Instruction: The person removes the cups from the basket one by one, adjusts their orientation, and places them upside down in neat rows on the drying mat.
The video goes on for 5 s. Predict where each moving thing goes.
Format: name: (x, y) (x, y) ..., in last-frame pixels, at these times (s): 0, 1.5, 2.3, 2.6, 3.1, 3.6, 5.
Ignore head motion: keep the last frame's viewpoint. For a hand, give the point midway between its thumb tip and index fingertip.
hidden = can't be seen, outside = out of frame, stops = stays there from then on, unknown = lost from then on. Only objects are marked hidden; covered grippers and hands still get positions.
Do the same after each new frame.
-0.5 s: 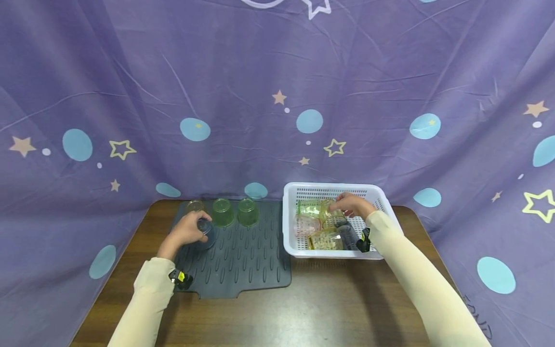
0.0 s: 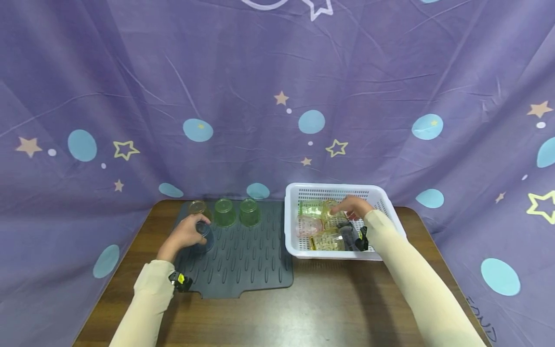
tall yellow glass: (333, 215) (335, 214) (337, 205) (342, 203) (340, 195) (330, 188) (300, 203)
left hand: (201, 234) (198, 231) (197, 231) (197, 230) (205, 220) (236, 197) (280, 193)
right hand: (330, 211) (328, 210) (335, 198) (340, 196) (342, 188) (332, 182) (298, 193)

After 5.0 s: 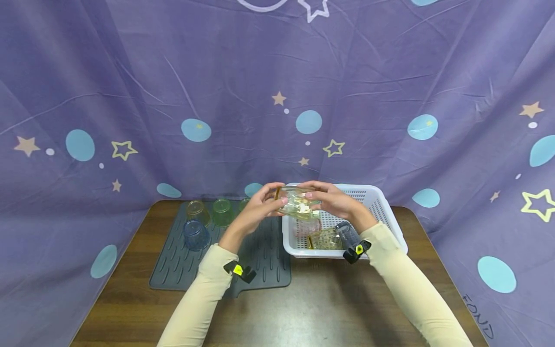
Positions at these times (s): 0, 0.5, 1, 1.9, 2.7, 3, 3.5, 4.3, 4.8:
tall yellow glass: (297, 202) (295, 202) (280, 202) (245, 213) (240, 225) (236, 231) (229, 233) stops
left hand: (278, 193) (276, 193) (263, 194) (243, 207) (238, 221) (234, 225) (227, 227) stops
right hand: (296, 192) (294, 191) (296, 188) (312, 199) (340, 225) (341, 229) (340, 233) (337, 227) (338, 235)

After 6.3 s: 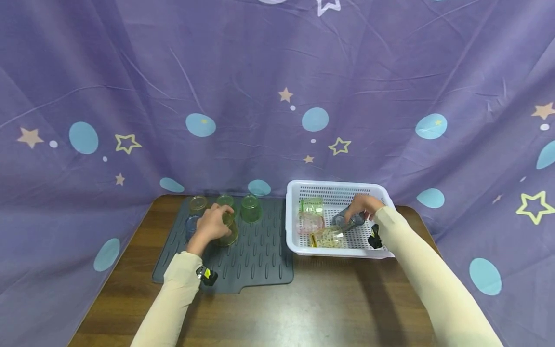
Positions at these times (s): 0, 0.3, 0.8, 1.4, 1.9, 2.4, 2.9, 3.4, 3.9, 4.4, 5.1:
tall dark gray glass: (349, 220) (351, 218) (351, 210) (353, 196) (346, 190) (335, 188) (320, 190) (306, 193) (301, 195) (298, 196) (276, 193)
left hand: (225, 222) (224, 222) (225, 222) (224, 222) (228, 214) (245, 190) (270, 188) (285, 191) (285, 192) (284, 194) (263, 189)
right hand: (343, 219) (342, 213) (350, 204) (357, 192) (351, 186) (340, 184) (326, 186) (312, 190) (306, 191) (301, 191) (311, 191)

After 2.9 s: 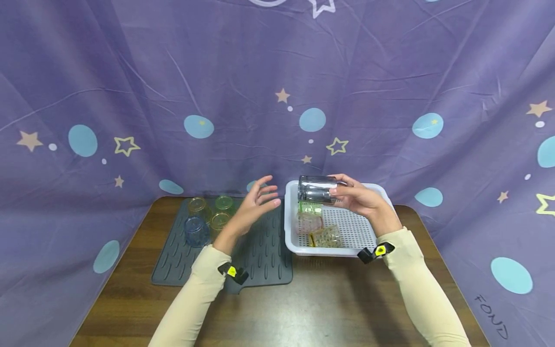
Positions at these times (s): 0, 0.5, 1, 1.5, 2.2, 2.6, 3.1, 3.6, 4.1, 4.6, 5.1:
tall dark gray glass: (317, 190) (304, 193) (299, 195) (296, 196) (274, 193) (261, 196) (259, 203) (260, 213) (257, 222) (255, 224) (253, 225)
left hand: (268, 188) (283, 191) (283, 192) (282, 194) (261, 189) (254, 192) (254, 200) (254, 210) (253, 215) (252, 219) (250, 221)
right hand: (324, 186) (310, 189) (304, 191) (299, 191) (309, 191) (319, 198) (321, 216) (326, 229) (325, 233) stops

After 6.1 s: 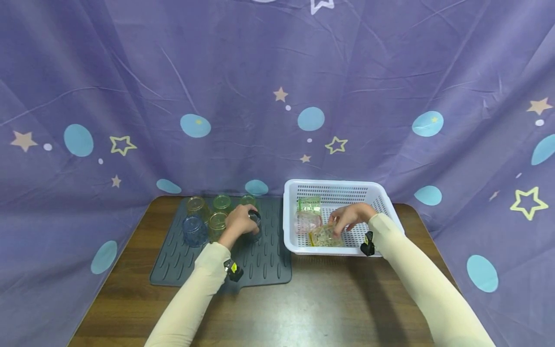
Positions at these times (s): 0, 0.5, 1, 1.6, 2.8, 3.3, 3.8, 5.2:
tall yellow glass: (325, 236) (326, 234) (331, 230) (330, 215) (328, 170) (315, 177) (307, 185) (281, 197)
left hand: (250, 222) (250, 222) (251, 222) (251, 222) (253, 216) (261, 188) (276, 178) (267, 184)
right hand: (327, 234) (324, 230) (326, 223) (328, 206) (330, 164) (320, 170) (309, 178) (289, 193)

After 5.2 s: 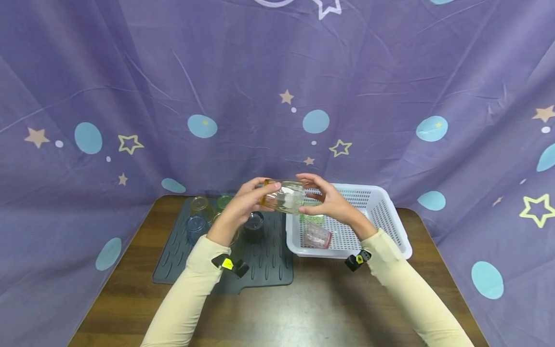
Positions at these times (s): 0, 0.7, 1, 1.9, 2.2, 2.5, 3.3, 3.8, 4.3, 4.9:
tall yellow glass: (284, 197) (247, 209) (237, 224) (213, 246) (208, 251) stops
small pink glass: (317, 237) (317, 237) (317, 237) (317, 237) (317, 237) (317, 237) (319, 233) (315, 217) (322, 192) (321, 172)
left hand: (271, 184) (243, 203) (235, 222) (209, 246) (206, 250) (203, 250) (201, 251) (202, 251) (202, 251) (208, 245)
right hand: (292, 193) (297, 202) (298, 208) (300, 226) (300, 229) (297, 232) (302, 234) (309, 223) (317, 193) (324, 174)

